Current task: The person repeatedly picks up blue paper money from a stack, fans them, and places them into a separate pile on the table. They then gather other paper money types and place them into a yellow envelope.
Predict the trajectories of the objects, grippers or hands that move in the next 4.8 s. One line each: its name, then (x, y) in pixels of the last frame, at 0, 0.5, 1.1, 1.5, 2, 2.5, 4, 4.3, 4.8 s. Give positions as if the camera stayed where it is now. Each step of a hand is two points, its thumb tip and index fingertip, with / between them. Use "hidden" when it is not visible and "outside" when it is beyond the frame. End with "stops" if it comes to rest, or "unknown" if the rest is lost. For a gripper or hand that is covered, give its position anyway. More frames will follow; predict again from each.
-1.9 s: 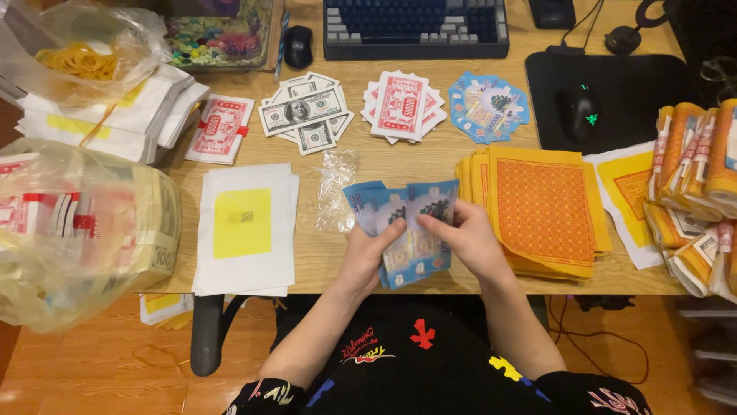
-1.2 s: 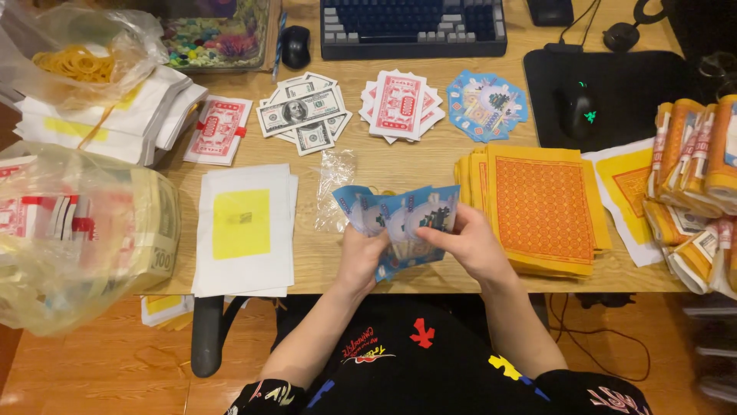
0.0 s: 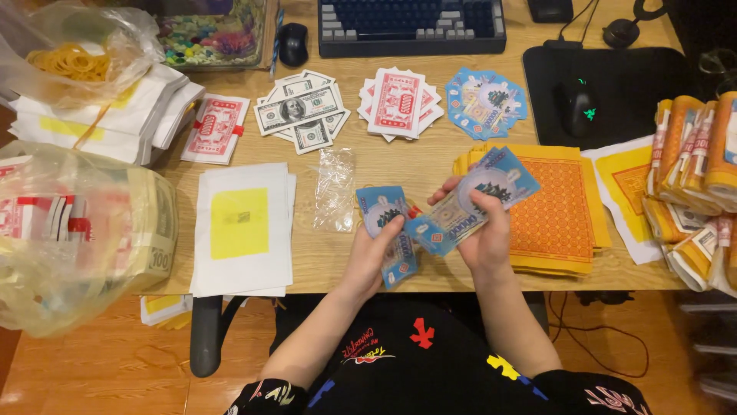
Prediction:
stack of blue paper money: (387, 234) (390, 236) (392, 237) (392, 238) (393, 239) (360, 221) (367, 220) (375, 228) (374, 225)
small bunch of blue paper money: (474, 202) (456, 208) (447, 218) (437, 218) (437, 207) (415, 231) (486, 103) stops
left hand: (403, 215)/(404, 212) (407, 222)/(405, 212) (407, 222)/(406, 212) (400, 226)/(401, 214) (404, 224)/(405, 214) (387, 221)/(385, 204) (393, 208)/(378, 201) (397, 215)/(387, 205) (394, 213)/(388, 208)
right hand: (475, 189)/(454, 180) (453, 210)/(440, 171) (429, 230)/(416, 196) (415, 229)/(398, 203) (413, 222)/(395, 199) (409, 255)/(391, 244) (461, 124)/(463, 121) (388, 223)/(382, 190) (445, 208)/(445, 198)

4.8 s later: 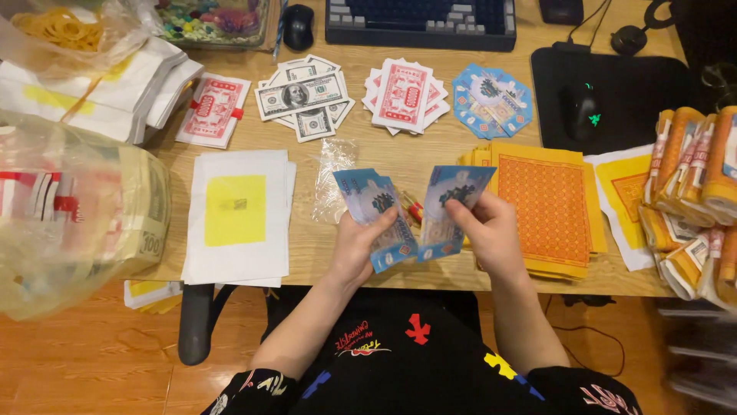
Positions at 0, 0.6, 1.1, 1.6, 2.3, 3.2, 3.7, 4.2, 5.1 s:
small bunch of blue paper money: (451, 211) (412, 232) (450, 205) (418, 219) (434, 209) (440, 207) (446, 212) (481, 206) (439, 193)
left hand: (397, 208)/(392, 202) (411, 223)/(398, 201) (402, 211)/(398, 206) (407, 212)/(396, 197) (406, 206)/(404, 205) (420, 219)/(403, 208) (415, 224)/(401, 212) (416, 226)/(408, 209) (394, 214)/(387, 196)
right hand: (449, 206)/(449, 195) (404, 222)/(408, 206) (448, 197)/(461, 177) (409, 225)/(413, 210) (425, 202)/(439, 172) (419, 210)/(433, 191) (421, 210)/(433, 191) (466, 199)/(462, 184) (420, 208)/(421, 185)

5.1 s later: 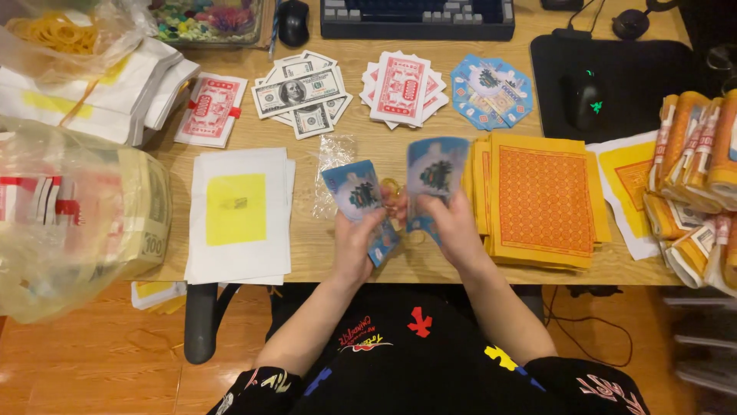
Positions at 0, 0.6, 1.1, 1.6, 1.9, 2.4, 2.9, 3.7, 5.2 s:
stack of blue paper money: (362, 211) (360, 203) (369, 205) (366, 207) (368, 210) (376, 210) (369, 210) (372, 212) (389, 220)
small bunch of blue paper money: (436, 184) (406, 210) (524, 67) (497, 92) stops
small bunch of blue paper money: hidden hidden hidden hidden hidden (462, 172) (415, 222) (435, 219) (483, 206)
left hand: (393, 207)/(385, 190) (389, 209)/(372, 190) (382, 196)/(387, 193) (387, 202)/(385, 192) (392, 202)/(381, 194) (396, 204)/(393, 199) (403, 208)/(390, 192) (393, 206)/(389, 205) (408, 219)/(408, 208)
right hand: (419, 201)/(420, 178) (408, 205)/(405, 195) (531, 70)/(534, 68) (529, 76)/(552, 71) (425, 175)/(419, 153) (456, 171)/(460, 175) (413, 225)/(412, 210) (435, 235)/(442, 195) (481, 208)/(474, 172)

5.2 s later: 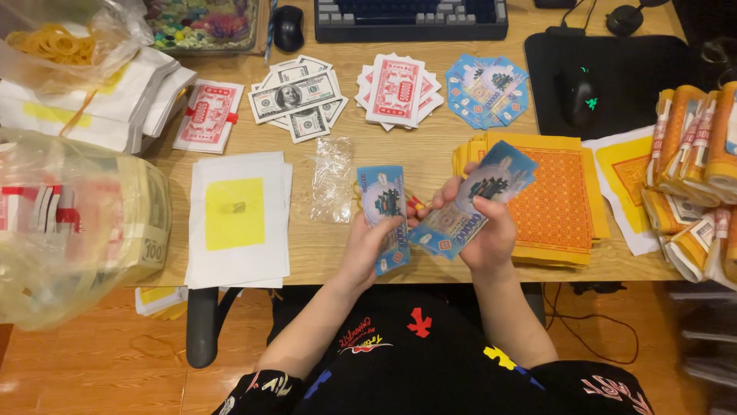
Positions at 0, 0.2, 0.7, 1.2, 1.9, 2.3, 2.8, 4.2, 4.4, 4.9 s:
stack of blue paper money: (385, 219) (392, 224) (390, 222) (340, 209) (360, 207) (365, 206) (379, 204) (397, 216) (397, 211) (394, 227)
small bunch of blue paper money: (474, 201) (479, 207) (463, 197) (400, 219) (497, 86) (489, 89) stops
left hand: (404, 217)/(404, 206) (420, 226)/(415, 209) (413, 218)/(410, 203) (388, 207)/(364, 186) (384, 196)/(380, 195) (391, 199)/(382, 191) (381, 189)/(385, 198) (407, 212)/(421, 215) (415, 218)/(425, 212) (408, 234)/(421, 220)
right hand: (475, 203)/(466, 168) (464, 216)/(460, 178) (439, 213)/(426, 176) (396, 223)/(385, 211) (506, 82)/(508, 73) (500, 61)/(505, 52) (393, 193)/(399, 180) (407, 202)/(414, 160) (414, 204)/(395, 172) (425, 187)/(418, 163)

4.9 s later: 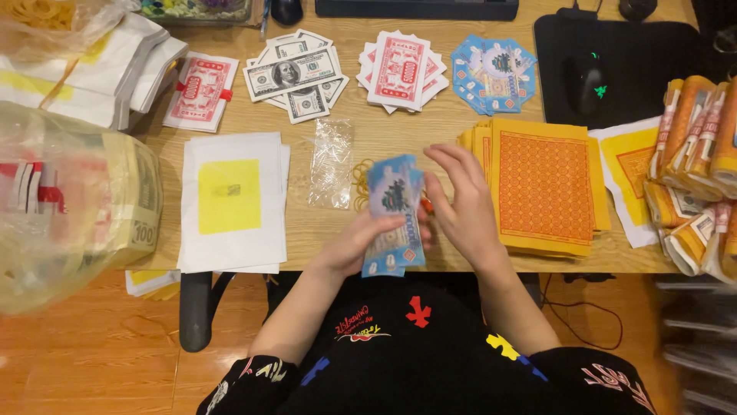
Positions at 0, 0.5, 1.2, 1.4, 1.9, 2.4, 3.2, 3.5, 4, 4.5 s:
stack of blue paper money: (394, 216) (333, 191) (352, 192) (382, 202) (402, 214) (501, 61) (489, 78) stops
yellow-orange patterned paper sheets: (541, 184) (541, 184) (541, 184) (541, 184) (541, 184) (541, 184) (541, 184) (519, 184) (522, 186) (515, 191)
left hand: (409, 224)/(423, 209) (351, 199)/(344, 146) (372, 204)/(377, 157) (402, 226)/(413, 188) (413, 239)/(431, 213) (403, 208)/(410, 179) (207, 156)/(206, 139) (142, 160)/(146, 151) (233, 198)/(176, 161) (212, 194)/(206, 191)
right hand: (429, 176)/(423, 151) (387, 221)/(382, 211) (389, 252)/(409, 235) (401, 217)/(408, 170) (423, 195)/(419, 191) (533, 73)/(535, 74) (580, 171)/(580, 181) (562, 169)/(581, 186) (568, 172)/(586, 169) (586, 172)/(597, 141)

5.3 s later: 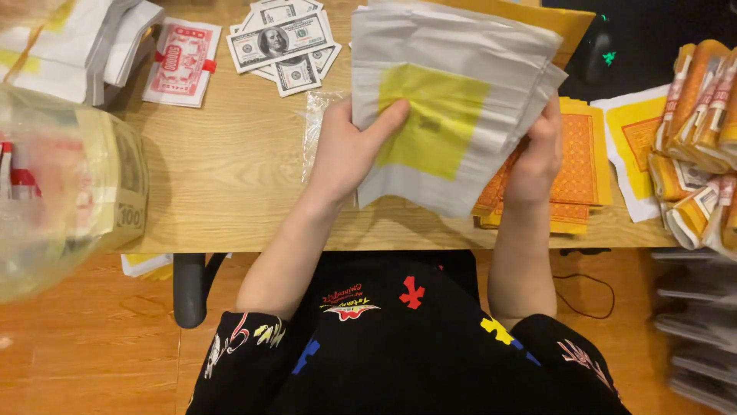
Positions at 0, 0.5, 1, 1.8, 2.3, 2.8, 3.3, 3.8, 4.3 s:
white paper stack with yellow square: (434, 119) (432, 123) (434, 172) (442, 138) (435, 222) (450, 250) (296, 114) (213, 103) (249, 117)
yellow-orange patterned paper sheets: (507, 75) (550, 50) (417, 143) (432, 72) (427, 184) (418, 217) (254, 116) (173, 112) (205, 123)
hundred-dollar paper money: (280, 41) (280, 41) (280, 41) (280, 41) (280, 41) (280, 41) (268, 43) (257, 44) outside
left hand: (415, 107)/(407, 100) (406, 111)/(363, 68) (405, 171)/(404, 164) (370, 158)/(370, 139) (344, 170)/(370, 168) (429, 206)/(433, 173) (248, 109)/(263, 97) (167, 103)/(176, 90) (201, 112)/(209, 98)
right hand: (536, 114)/(535, 70) (481, 119)/(501, 92) (589, 191)/(496, 122) (486, 161)/(486, 115) (510, 170)/(491, 152) (478, 172)/(443, 179) (401, 25)/(390, 25) (290, 70)/(260, 32) outside

